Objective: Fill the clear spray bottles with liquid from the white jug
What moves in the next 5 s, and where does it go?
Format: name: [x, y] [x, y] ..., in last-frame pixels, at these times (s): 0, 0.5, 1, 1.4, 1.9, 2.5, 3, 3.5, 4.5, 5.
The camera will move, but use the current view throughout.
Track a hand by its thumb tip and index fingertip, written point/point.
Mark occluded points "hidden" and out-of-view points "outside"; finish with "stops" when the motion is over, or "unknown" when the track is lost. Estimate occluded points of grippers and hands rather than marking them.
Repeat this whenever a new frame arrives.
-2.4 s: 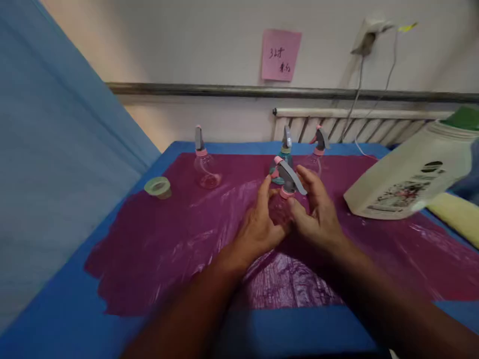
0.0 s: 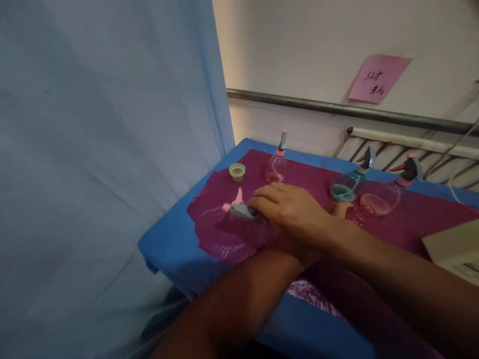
clear pink bottle: hidden [353, 218] [344, 216] [340, 212] [343, 208] [342, 213] [341, 214] [340, 203] [338, 185] [346, 182]
pink and grey spray head: [241, 209] [226, 215] [233, 208] stops
white jug with green spout: [457, 254] [457, 254] [457, 254] [457, 254] outside hidden outside outside outside outside
right hand: [261, 209]/[250, 206] [233, 213]/[235, 212] [398, 204]/[405, 186] outside outside outside outside outside [471, 201]/[472, 203] [468, 203]/[469, 202]

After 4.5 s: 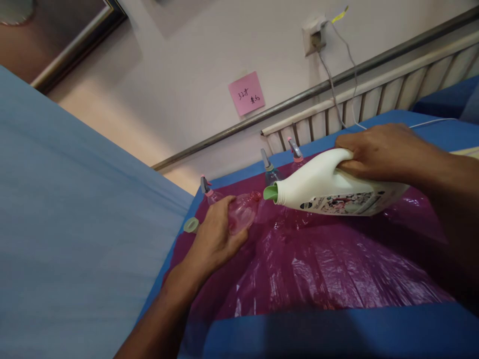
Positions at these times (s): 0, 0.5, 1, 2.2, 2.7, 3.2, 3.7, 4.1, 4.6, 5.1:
clear pink bottle: [242, 211] [245, 206] [245, 204] [247, 200] [247, 199] [247, 197] [249, 196] [251, 195] [253, 193] [257, 190]
left hand: [245, 226]/[237, 199] [241, 223]/[244, 196] [236, 219]/[245, 192] [232, 211]/[244, 186] [232, 209]/[244, 185] [231, 208]/[243, 182] [231, 206]/[246, 183] [232, 204]/[248, 182] [233, 199]/[249, 180] [235, 195]/[255, 180]

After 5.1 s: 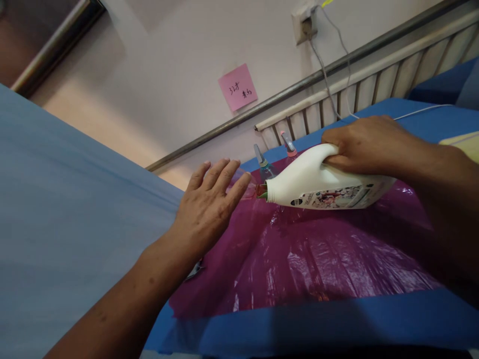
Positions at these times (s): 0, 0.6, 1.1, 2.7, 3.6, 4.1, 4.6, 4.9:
clear pink bottle: [249, 188] [251, 185] [245, 186] hidden hidden [276, 211] stops
pink and grey spray head: [194, 270] [194, 270] [194, 270] [194, 270] [172, 237] [226, 182] [256, 188] [252, 188]
white jug with green spout: [328, 182] [329, 182] [330, 182] [306, 192] stops
left hand: [227, 194]/[247, 178] [239, 191]/[257, 177] [231, 201]/[242, 174] unknown
right hand: [326, 155]/[331, 154] [327, 155]/[331, 154] [338, 151]/[344, 149] unknown

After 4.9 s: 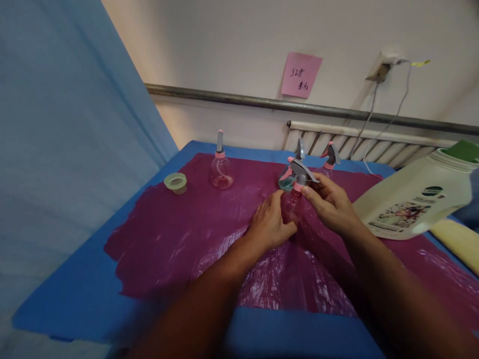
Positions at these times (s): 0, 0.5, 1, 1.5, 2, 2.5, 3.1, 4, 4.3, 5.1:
clear pink bottle: [291, 206] [292, 209] [292, 209] [294, 211] [294, 210] [293, 209] [294, 209] [295, 211] [295, 210] [251, 179]
pink and grey spray head: [300, 174] [299, 178] [301, 177] [304, 177] [300, 177] [302, 177] [303, 177] [305, 178] [305, 179] [258, 150]
left hand: [294, 221]/[287, 194] [294, 221]/[288, 193] [295, 223]/[289, 186] [296, 220]/[296, 183] [295, 220]/[294, 182] [295, 220]/[294, 182] [295, 219]/[295, 182] [295, 221]/[294, 183] [299, 222]/[290, 183] [297, 209]/[292, 197]
right hand: [300, 188]/[297, 179] [299, 193]/[294, 183] [294, 195]/[300, 181] [294, 195]/[307, 179] [295, 194]/[310, 170] [298, 194]/[310, 168] [297, 194]/[312, 169] [292, 195]/[309, 171] [290, 194]/[302, 176] [250, 158]/[260, 147]

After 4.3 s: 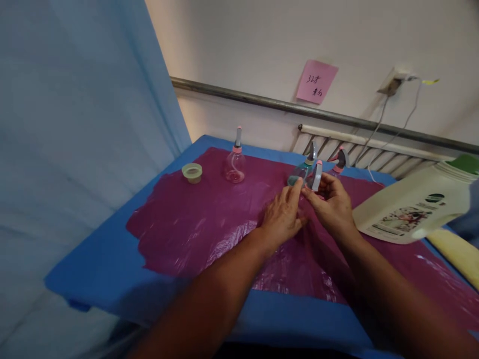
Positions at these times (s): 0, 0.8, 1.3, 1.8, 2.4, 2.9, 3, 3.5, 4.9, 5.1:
clear pink bottle: [304, 206] [263, 174] stops
pink and grey spray head: [317, 177] [272, 147] [268, 144] stops
clear teal bottle: [299, 177] [299, 177] [299, 177] [299, 178] [301, 200] [301, 205] stops
green and grey spray head: [311, 153] [311, 153] [312, 154] [312, 155] [316, 171] [314, 179] [313, 179] [313, 179] [319, 176] [332, 168]
left hand: [307, 217]/[302, 180] [310, 202]/[305, 191] [306, 201]/[305, 191] [295, 198]/[299, 189] [311, 212]/[303, 180] [307, 215]/[305, 182] [308, 216]/[303, 179] [307, 217]/[302, 175] [313, 220]/[302, 177] [313, 221]/[301, 177]
right hand: [302, 189]/[314, 174] [264, 154]/[273, 145] [290, 150]/[297, 138] [303, 161]/[312, 153] [305, 185]/[316, 168] [305, 195]/[316, 177] [306, 195]/[317, 177] [305, 195]/[316, 175] [314, 190]/[316, 171] [323, 184]/[329, 165]

